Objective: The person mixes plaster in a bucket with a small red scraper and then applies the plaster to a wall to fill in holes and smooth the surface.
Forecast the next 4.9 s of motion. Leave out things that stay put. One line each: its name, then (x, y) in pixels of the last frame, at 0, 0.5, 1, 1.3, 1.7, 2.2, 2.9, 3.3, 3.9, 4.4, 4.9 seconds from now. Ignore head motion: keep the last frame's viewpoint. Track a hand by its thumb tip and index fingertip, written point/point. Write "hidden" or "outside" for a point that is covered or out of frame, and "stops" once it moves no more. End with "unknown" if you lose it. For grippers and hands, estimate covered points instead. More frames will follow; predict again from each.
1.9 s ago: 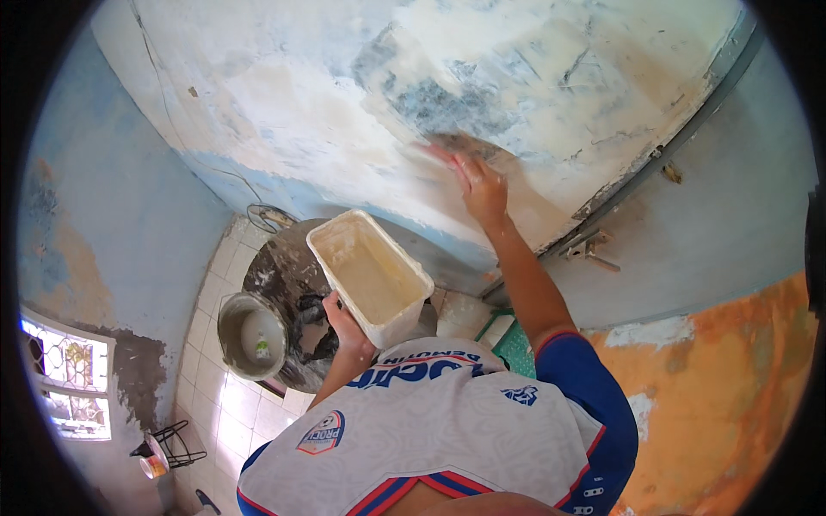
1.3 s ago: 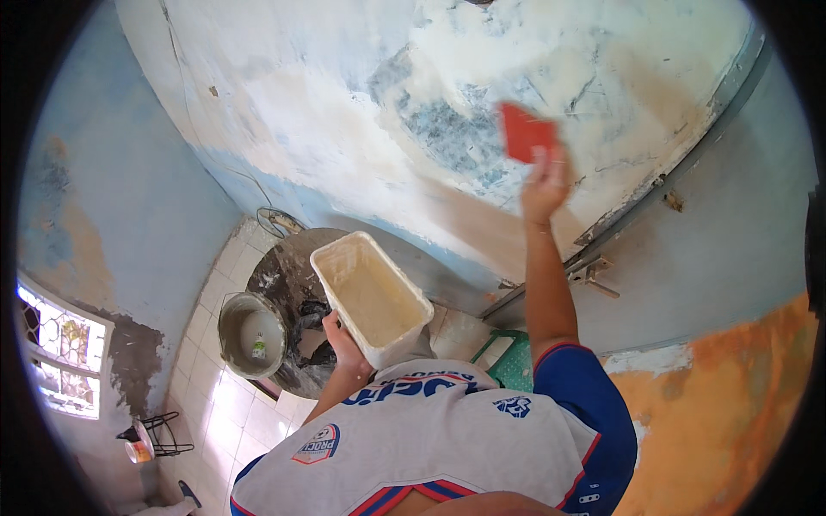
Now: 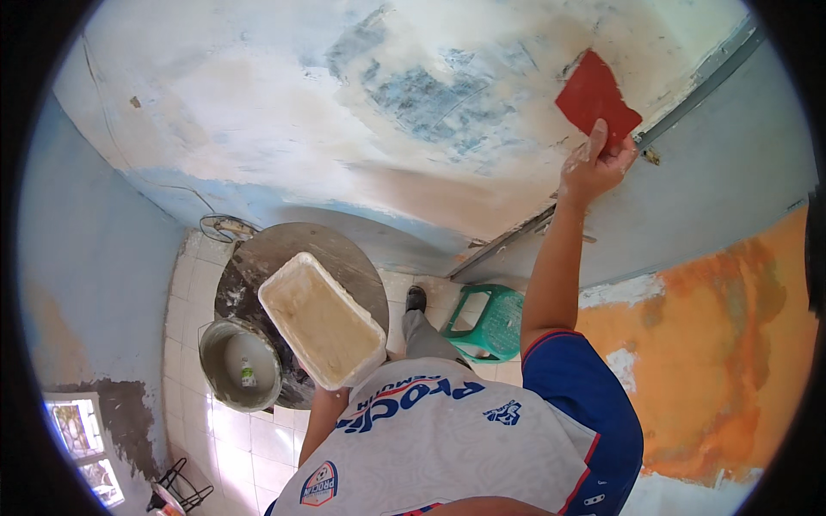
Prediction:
red plastic scraper: (596, 101) (596, 104) (562, 100) (461, 125) (416, 130) (425, 105) (536, 92) (429, 109) (492, 76) (485, 87) (451, 90)
white rectangular plaster tub: (323, 320) (325, 308) (308, 304) (313, 307) (321, 301) (312, 300) (311, 310) (312, 322) (308, 325) (306, 322) (303, 319)
left hand: (344, 385)/(345, 375) (347, 365)/(348, 354) (338, 367)/(340, 354) (333, 344)/(335, 331) (297, 326)/(312, 303) (293, 328)/(306, 301) (293, 334)/(307, 308) (289, 344)/(302, 318) (287, 349)/(300, 323) (286, 344)/(300, 318) (280, 343)/(296, 316)
right hand: (588, 122)/(593, 122) (587, 125)/(592, 123) (550, 126)/(557, 121) (481, 131)/(491, 119) (443, 136)/(452, 120) (450, 110)/(459, 99) (533, 109)/(540, 106) (444, 126)/(452, 122) (479, 101)/(486, 100) (478, 103)/(485, 96) (449, 111)/(452, 108)

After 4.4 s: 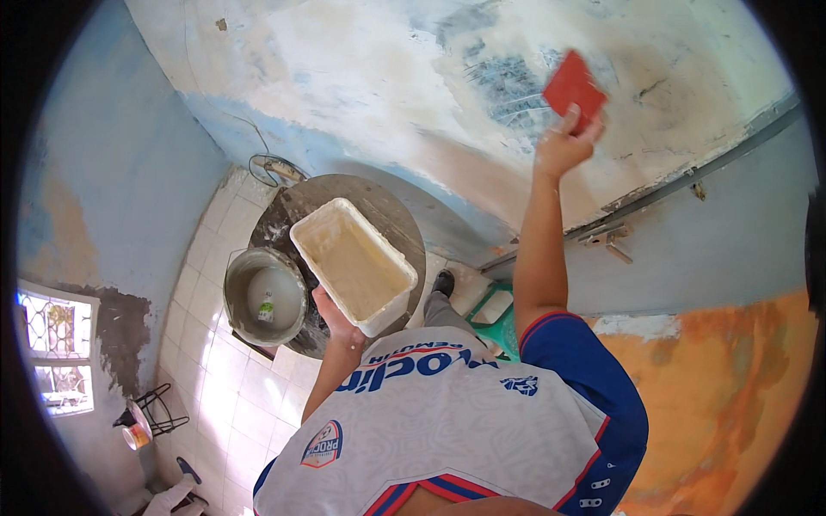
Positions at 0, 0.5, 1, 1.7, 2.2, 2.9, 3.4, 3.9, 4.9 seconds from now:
red plastic scraper: (573, 90) (542, 85) (467, 107) (586, 103) (516, 132) (609, 125) (536, 136) (541, 139) (491, 133)
white rectangular plaster tub: (352, 264) (350, 261) (359, 260) (352, 265) (357, 269) (355, 271) (356, 282) (355, 278) (369, 301)
left hand: (325, 281)/(347, 260) (319, 279)/(343, 257) (328, 277)/(348, 258) (337, 284)/(352, 268) (360, 336)/(363, 321) (365, 319)/(368, 304) (367, 351)/(370, 334) (375, 346)/(383, 329) (339, 314)/(359, 296)
right hand: (564, 101)/(571, 98) (537, 102)/(539, 101) (498, 110)/(503, 109) (574, 124)/(571, 122) (548, 142)/(551, 140) (603, 146)/(610, 141) (574, 149)/(578, 145) (568, 157)/(575, 152) (502, 149)/(508, 153)

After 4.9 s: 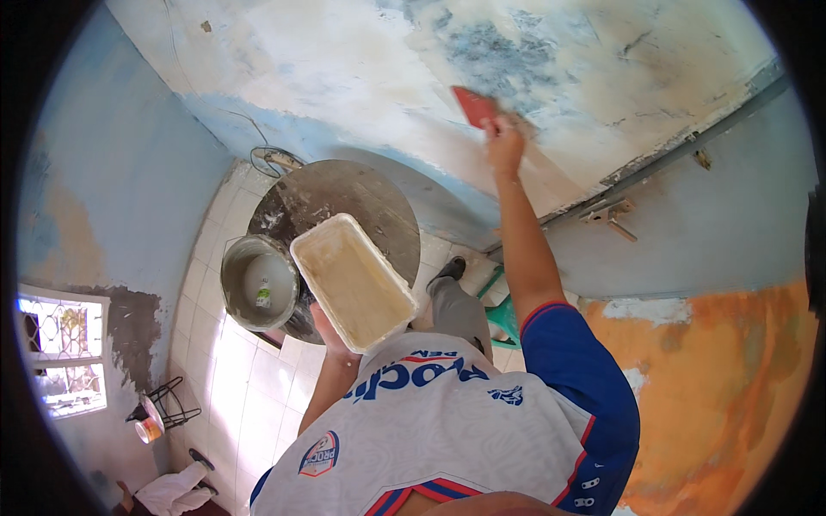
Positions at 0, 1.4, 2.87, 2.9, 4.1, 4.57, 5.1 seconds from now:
red plastic scraper: (475, 107) (481, 183) (482, 108) (487, 110) (541, 150) (561, 184) (513, 233)
white rectangular plaster tub: (354, 283) (361, 263) (344, 283) (345, 285) (394, 234) (441, 219) (452, 209)
left hand: (323, 296)/(344, 278) (324, 277)/(351, 255) (311, 301)/(332, 277) (312, 302)/(332, 278) (359, 237)/(384, 218) (391, 205)/(424, 184) (409, 191)/(446, 172)
right hand: (488, 123)/(495, 127) (490, 197)/(498, 188) (475, 127)/(481, 126) (481, 133)/(487, 131) (560, 167)/(566, 157) (577, 207)/(587, 199) (541, 242)/(532, 231)

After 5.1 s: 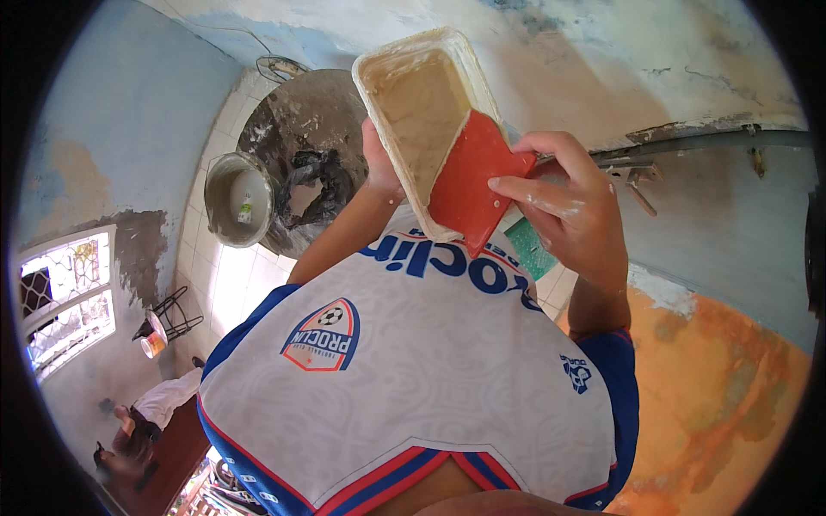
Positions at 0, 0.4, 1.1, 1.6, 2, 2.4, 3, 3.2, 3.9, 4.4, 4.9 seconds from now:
red plastic scraper: (476, 179) (479, 174) (441, 132) (394, 139) (392, 141) (391, 139) (387, 138) (397, 138) (471, 123) (498, 124) (509, 139)
white rectangular plaster tub: (429, 132) (429, 127) (392, 129) (397, 143) (396, 146) (410, 146) (403, 151) (407, 152) (421, 143) (437, 138) (443, 139)
left hand: (377, 107)/(426, 88) (370, 105)/(419, 86) (365, 102)/(411, 83) (359, 103)/(392, 84) (352, 105)/(391, 84) (355, 100)/(399, 80) (335, 121)/(381, 93) (333, 129)/(379, 100) (347, 126)/(392, 103) (361, 115)/(405, 97) (372, 108)/(420, 98)
right hand: (516, 197)/(500, 182) (525, 198)/(516, 170) (471, 160)/(473, 113) (431, 158)/(412, 109) (433, 160)/(414, 110) (431, 150)/(415, 99) (425, 134)/(408, 85) (435, 129)/(422, 80) (506, 127)/(514, 97) (526, 142)/(564, 108) (532, 154)/(547, 138)

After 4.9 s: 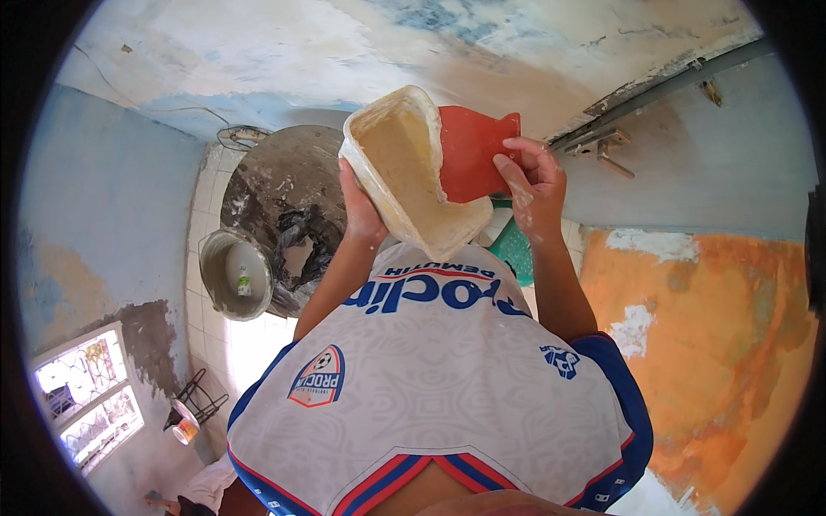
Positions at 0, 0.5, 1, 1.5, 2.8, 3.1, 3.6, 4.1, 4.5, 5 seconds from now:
red plastic scraper: (474, 154) (475, 153) (469, 159) (485, 165) (489, 84) (472, 96) (511, 31) (554, 27) (548, 16) (552, 31)
white rectangular plaster tub: (413, 170) (416, 169) (417, 171) (428, 168) hidden (424, 107) (381, 157) (386, 168) (387, 167) (392, 172)
left hand: (339, 160)/(380, 137) (342, 159)/(388, 138) (346, 163)/(392, 141) (357, 154)/(407, 137) unknown
right hand: (498, 160)/(508, 141) (497, 164)/(500, 159) (502, 180)/(495, 165) (526, 177)/(514, 169) (518, 95)/(519, 83) (501, 97)/(500, 83) (534, 54)/(536, 53) (560, 45)/(555, 53) (546, 38)/(541, 42) (555, 50)/(557, 49)

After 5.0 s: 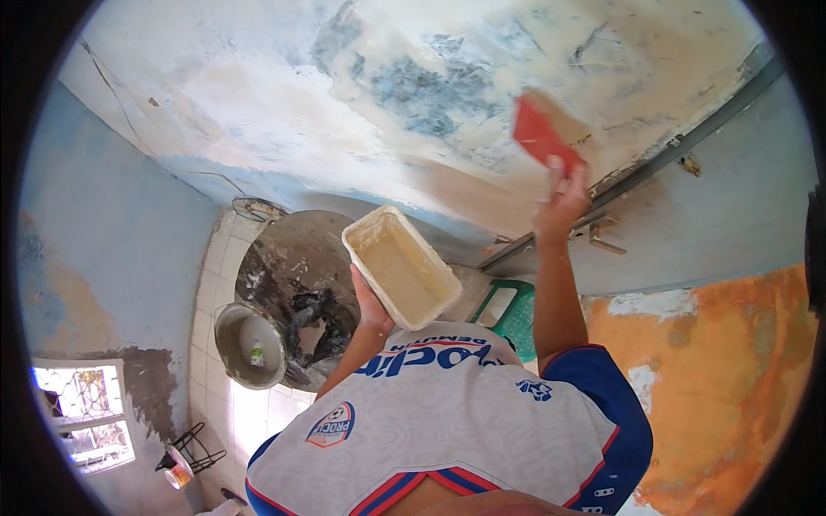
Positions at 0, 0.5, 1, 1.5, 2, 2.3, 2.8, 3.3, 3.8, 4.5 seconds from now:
red plastic scraper: (542, 134) (467, 158) (484, 149) (539, 130) (561, 140) (529, 144) (576, 151) (507, 166) (480, 167) (497, 146)
white rectangular plaster tub: (401, 267) (405, 264) (395, 266) (396, 271) (385, 273) (384, 278) (385, 280) (380, 285) (364, 277) (361, 275)
left hand: (352, 264)/(382, 244) (355, 264)/(385, 243) (347, 268)/(377, 245) (347, 269)/(377, 246) (348, 274)/(375, 255) (345, 275)/(374, 254) (343, 282)/(372, 262) (338, 288)/(365, 264) (330, 286)/(358, 262) (328, 288)/(350, 265)
right hand: (545, 154)/(547, 150) (493, 165)/(500, 155) (512, 155)/(516, 145) (545, 151)/(551, 144) (549, 166)/(551, 164) (539, 165)/(542, 165) (573, 175)/(569, 177) (538, 177)/(538, 179) (493, 177)/(499, 170) (520, 166)/(522, 160)

